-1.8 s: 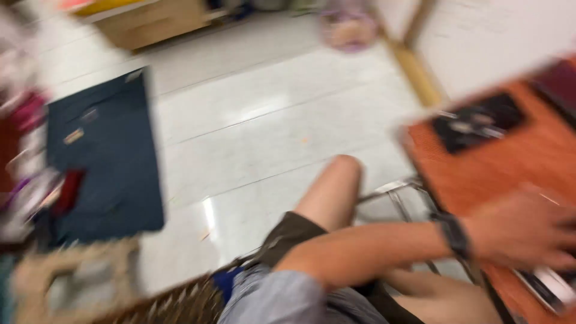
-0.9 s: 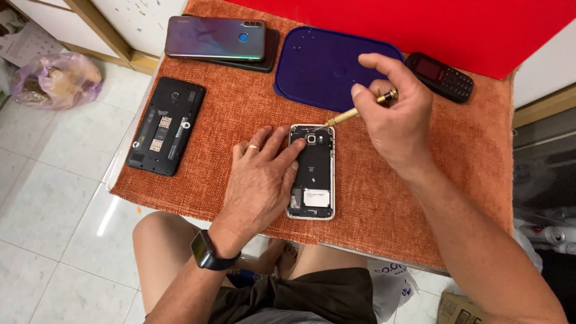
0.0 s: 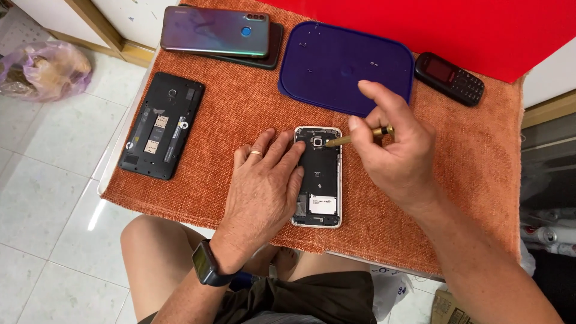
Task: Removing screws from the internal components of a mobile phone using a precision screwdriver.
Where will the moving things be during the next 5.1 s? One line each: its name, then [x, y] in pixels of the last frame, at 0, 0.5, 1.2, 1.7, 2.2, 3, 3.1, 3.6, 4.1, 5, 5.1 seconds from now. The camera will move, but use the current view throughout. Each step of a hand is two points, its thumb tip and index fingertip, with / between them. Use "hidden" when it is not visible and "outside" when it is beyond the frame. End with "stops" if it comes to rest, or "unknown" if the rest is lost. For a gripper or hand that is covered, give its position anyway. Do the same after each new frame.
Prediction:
left hand: [301, 167]/[301, 142] [301, 167]/[301, 142] [302, 171]/[307, 143] [303, 170]/[309, 143] [299, 173]/[311, 149] [297, 166]/[303, 147] [295, 164]/[298, 146] [294, 189]/[290, 169] [290, 184]/[289, 166] stops
right hand: [353, 116]/[361, 87] [351, 118]/[357, 91] [356, 111]/[360, 89] [354, 111]/[359, 91] [358, 110]/[362, 90] [358, 109]/[362, 88] [357, 110]/[363, 87] [311, 140]/[285, 110] [303, 130]/[290, 108] [310, 142]/[279, 123] [304, 123]/[284, 120]

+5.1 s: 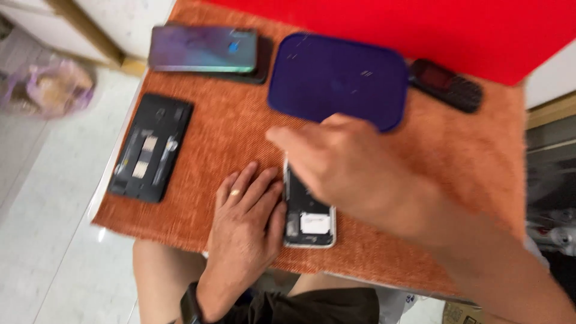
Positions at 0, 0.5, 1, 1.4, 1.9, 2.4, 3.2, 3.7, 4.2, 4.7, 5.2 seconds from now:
gold precision screwdriver: hidden [323, 122] hidden hidden hidden hidden hidden [314, 148] [314, 146] stops
left hand: [284, 202]/[284, 184] [281, 201]/[282, 182] [282, 199]/[281, 180] [282, 200]/[282, 180] [279, 197]/[281, 180] [275, 196]/[277, 179] [310, 252]/[305, 214] [316, 257]/[309, 230] [314, 254]/[307, 230] [314, 253]/[309, 230] [321, 269]/[311, 233]
right hand: [292, 141]/[272, 139] [298, 151]/[264, 129] [294, 153]/[274, 118] [292, 153]/[266, 130] [306, 160]/[268, 144] [304, 141]/[287, 133] [300, 157]/[269, 135] [302, 152]/[270, 121] [300, 167]/[263, 141] [305, 152]/[267, 138] [296, 147]/[277, 117]

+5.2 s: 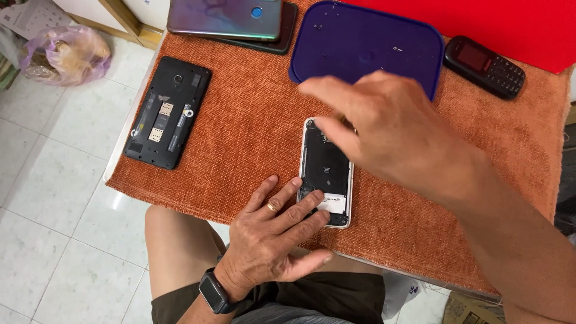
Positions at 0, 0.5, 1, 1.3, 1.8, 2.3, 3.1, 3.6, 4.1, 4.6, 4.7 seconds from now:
left hand: [335, 251]/[327, 214] [331, 237]/[326, 215] [330, 235]/[325, 215] [328, 235]/[326, 214] [330, 235]/[326, 213] [341, 258]/[332, 204] [339, 243]/[330, 204] [343, 253]/[332, 207] [344, 251]/[330, 207] [338, 233]/[330, 204] [338, 233]/[330, 204]
right hand: [319, 123]/[302, 87] [326, 131]/[289, 107] [324, 116]/[304, 96] [321, 116]/[303, 94] [320, 123]/[325, 128] [328, 133]/[287, 102] [322, 122]/[308, 97] [331, 130]/[301, 105] [325, 118]/[308, 97] [323, 132]/[292, 108] [321, 119]/[305, 100]

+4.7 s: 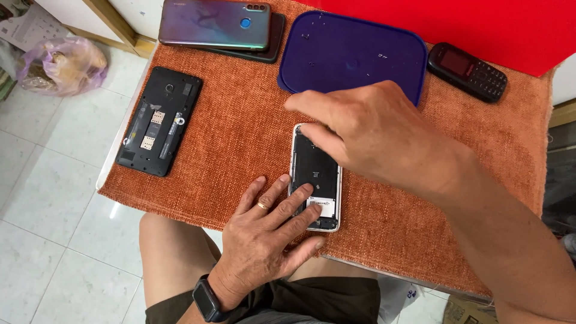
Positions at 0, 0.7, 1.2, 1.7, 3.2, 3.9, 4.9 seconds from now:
gold precision screwdriver: hidden hidden [320, 134] hidden hidden hidden [337, 94]
left hand: [327, 236]/[319, 208] [326, 235]/[320, 207] [324, 234]/[318, 207] [324, 235]/[318, 207] [324, 234]/[318, 207] [334, 220]/[325, 198] [324, 239]/[317, 215]
right hand: [307, 124]/[291, 107] [308, 128]/[287, 105] [312, 139]/[278, 115] [310, 126]/[291, 106] [310, 140]/[273, 115] [302, 134]/[281, 108] [300, 129]/[276, 103]

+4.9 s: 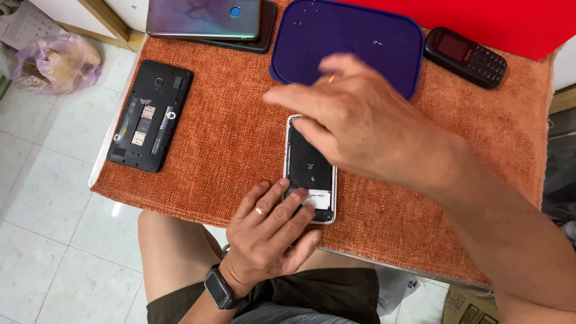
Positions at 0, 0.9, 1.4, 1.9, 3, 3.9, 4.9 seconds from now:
gold precision screwdriver: [330, 82] hidden hidden [338, 83] hidden [321, 119] [320, 115]
right hand: [293, 120]/[267, 93] [307, 129]/[267, 114] [300, 110]/[281, 95] [311, 129]/[275, 81] [306, 122]/[266, 108] [307, 113]/[277, 99] [308, 114]/[276, 98]

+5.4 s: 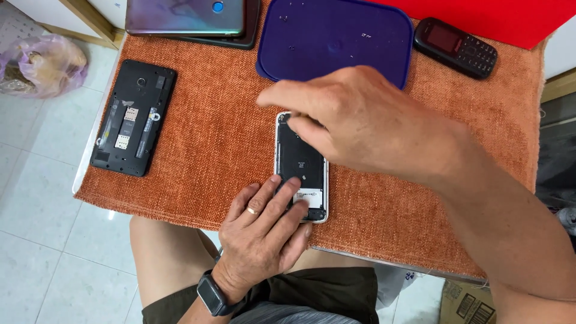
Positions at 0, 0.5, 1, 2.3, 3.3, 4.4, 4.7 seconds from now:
left hand: [310, 223]/[305, 205] [313, 225]/[305, 197] [324, 228]/[310, 194] stops
right hand: [289, 116]/[262, 101] [292, 115]/[259, 97] [283, 114]/[259, 94] [295, 124]/[244, 101] [287, 103]/[262, 89] [291, 107]/[254, 88] [288, 103]/[265, 82]

